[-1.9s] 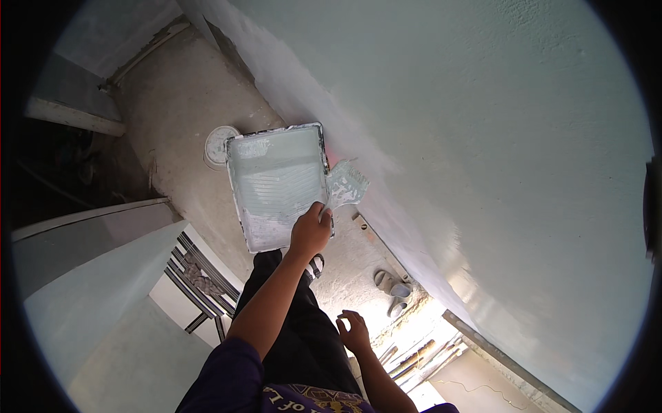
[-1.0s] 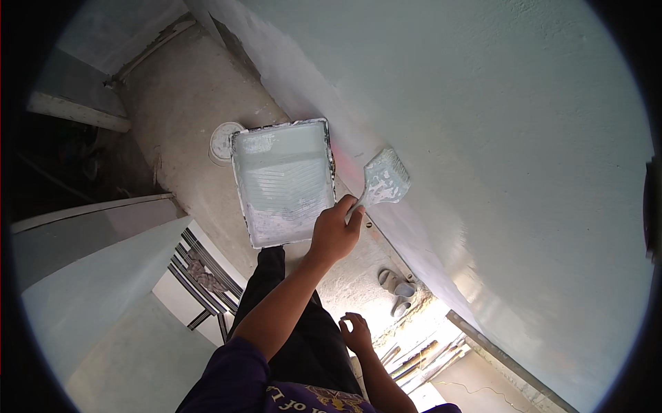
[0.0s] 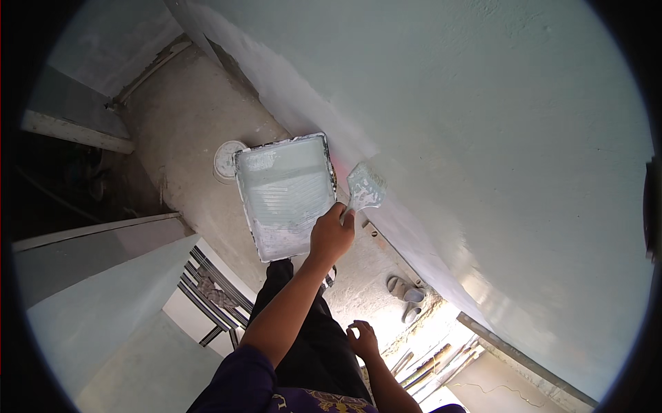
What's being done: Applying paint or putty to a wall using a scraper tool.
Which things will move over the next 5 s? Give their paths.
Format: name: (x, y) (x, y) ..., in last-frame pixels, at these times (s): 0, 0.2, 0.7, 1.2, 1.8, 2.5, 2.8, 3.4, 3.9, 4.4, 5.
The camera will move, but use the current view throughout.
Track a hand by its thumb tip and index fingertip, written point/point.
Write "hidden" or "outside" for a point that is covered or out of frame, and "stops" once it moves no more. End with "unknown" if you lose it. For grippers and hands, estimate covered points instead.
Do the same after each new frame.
wide paint-covered brush: (362, 191) (391, 191) (377, 191) (374, 182) (427, 191) (417, 189) (395, 180) (425, 166) (402, 168) (416, 188) (450, 216)
left hand: (356, 213)/(348, 216) (370, 216)/(363, 218) (362, 216)/(356, 217) (363, 208)/(358, 209) (393, 227)/(385, 226) (397, 213)/(388, 212) (384, 206)/(375, 204) (399, 194)/(386, 196) (378, 194)/(369, 195) (399, 213)/(387, 215) (421, 239)/(412, 246)
right hand: (349, 331)/(352, 327) (350, 332)/(352, 329) (353, 331)/(355, 329) (354, 331)/(356, 328) (367, 331)/(369, 328) (393, 345)/(395, 344) (398, 341)/(399, 339) (402, 340)/(405, 338) (401, 339)/(402, 338) (397, 341)/(398, 339) (399, 348)/(399, 346)

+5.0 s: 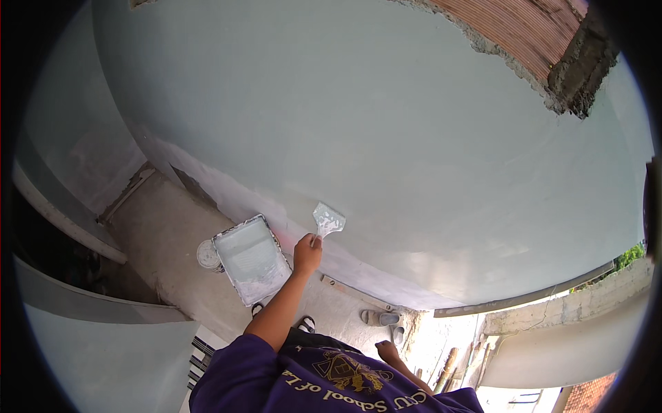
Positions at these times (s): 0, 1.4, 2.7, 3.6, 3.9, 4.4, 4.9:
wide paint-covered brush: (327, 221) (320, 239) (364, 237) (413, 249) (370, 254) (365, 240) (393, 212)
left hand: (316, 239)/(315, 247) (314, 248)/(314, 256) (353, 255)/(352, 264) (385, 263)/(379, 268) (365, 265)/(361, 271) (349, 259)/(346, 262) (372, 240)/(369, 248)
right hand: (375, 344)/(377, 345) (372, 357)/(373, 359) stops

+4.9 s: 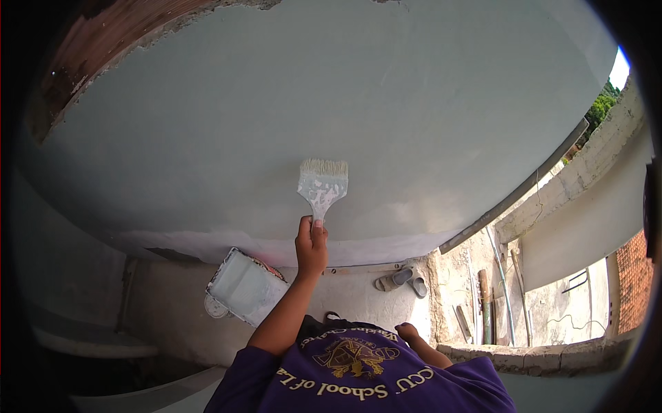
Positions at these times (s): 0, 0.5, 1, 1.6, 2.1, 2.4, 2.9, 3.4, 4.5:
wide paint-covered brush: (322, 188) (297, 218) (285, 222) (262, 232) (235, 265) (197, 305) (187, 296) (205, 286) (244, 301)
left hand: (315, 224)/(319, 231) (296, 238)/(300, 246) (284, 244)/(291, 252) (265, 248)/(274, 255) (236, 286)/(245, 291) (207, 325)/(215, 327) (197, 317)/(204, 314) (213, 310)/(222, 308) (63, 181)/(69, 173)
right hand: (394, 327)/(398, 328) (393, 325)/(396, 327) (390, 322)/(394, 323) (393, 328)/(394, 331) (376, 312)/(380, 311) (338, 303)/(340, 303) (219, 318)/(221, 319) (216, 310)/(217, 314) (240, 313)/(243, 316)

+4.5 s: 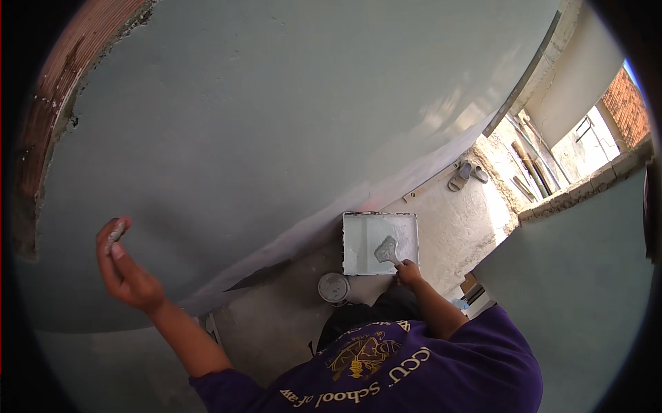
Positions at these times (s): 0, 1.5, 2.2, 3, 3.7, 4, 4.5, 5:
wide paint-covered brush: (388, 252) (374, 257) (379, 260) (367, 260) (369, 243) (375, 219) (356, 202) (348, 205)
left hand: (111, 254)/(115, 230) (252, 306)/(253, 305) (272, 316)/(273, 314) (273, 309)/(273, 308) (274, 320)/(275, 318) (278, 307)/(279, 308) (269, 316)/(270, 314) (271, 314)/(271, 313)
right hand: (393, 264)/(395, 266) (378, 268)/(379, 268) (386, 270)/(387, 270) (377, 270)/(375, 269) (376, 257)/(375, 258) (384, 236)/(383, 239) (364, 220)/(366, 223) (358, 223)/(360, 225)

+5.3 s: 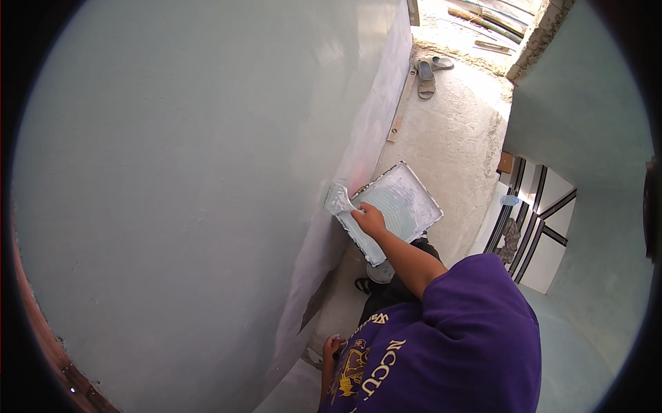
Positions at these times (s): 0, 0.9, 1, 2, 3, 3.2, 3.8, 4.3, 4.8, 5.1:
wide paint-covered brush: (339, 201) (344, 206) (329, 199) (321, 223) (322, 226) (333, 223) (318, 233) (325, 240) (324, 240) (315, 249)
left hand: (338, 336)/(338, 334) (341, 338)/(341, 335) (340, 339)/(340, 337) (343, 340)/(342, 337) (302, 305)/(303, 301) (299, 315)/(300, 310) (297, 329)/(299, 326) (301, 334)/(303, 331) (300, 338)/(302, 335) (300, 339)/(302, 336)
right hand: (351, 214)/(357, 213) (355, 216)/(361, 215) (346, 211)/(352, 210) (339, 233)/(344, 231) (339, 238)/(343, 237) (344, 233)/(349, 231) (337, 245)/(342, 241) (340, 252)/(345, 248) (337, 255)/(342, 254) (332, 260)/(337, 257)

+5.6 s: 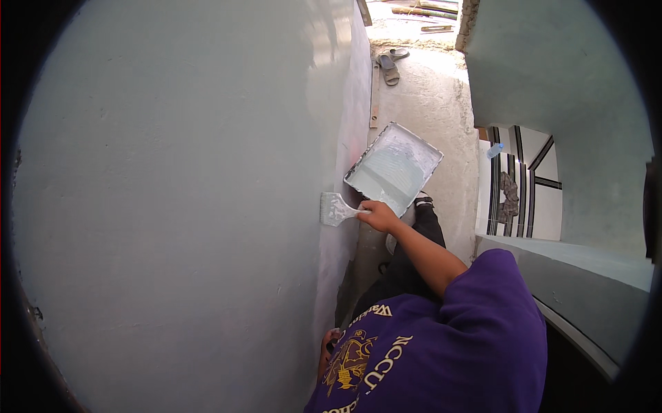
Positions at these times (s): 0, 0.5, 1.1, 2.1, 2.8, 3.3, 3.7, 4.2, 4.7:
wide paint-covered brush: (336, 210) (340, 217) (346, 213) (338, 227) (338, 241) (338, 248) (348, 250) (337, 260) (332, 272)
left hand: (337, 330)/(339, 329) (337, 328)/(339, 326) (338, 328)/(340, 326) (339, 332)/(340, 331) (334, 330)/(335, 328) (339, 331)/(339, 330) (344, 331)/(344, 330) (348, 338)/(350, 336) (388, 358)/(389, 355)
right hand: (360, 215)/(364, 212) (360, 226)/(363, 223) (362, 219)/(368, 220) (352, 233)/(358, 230) (360, 249)/(361, 245) (355, 257)/(359, 255) (362, 257)/(367, 254) (351, 268)/(355, 263) (349, 282)/(353, 278)

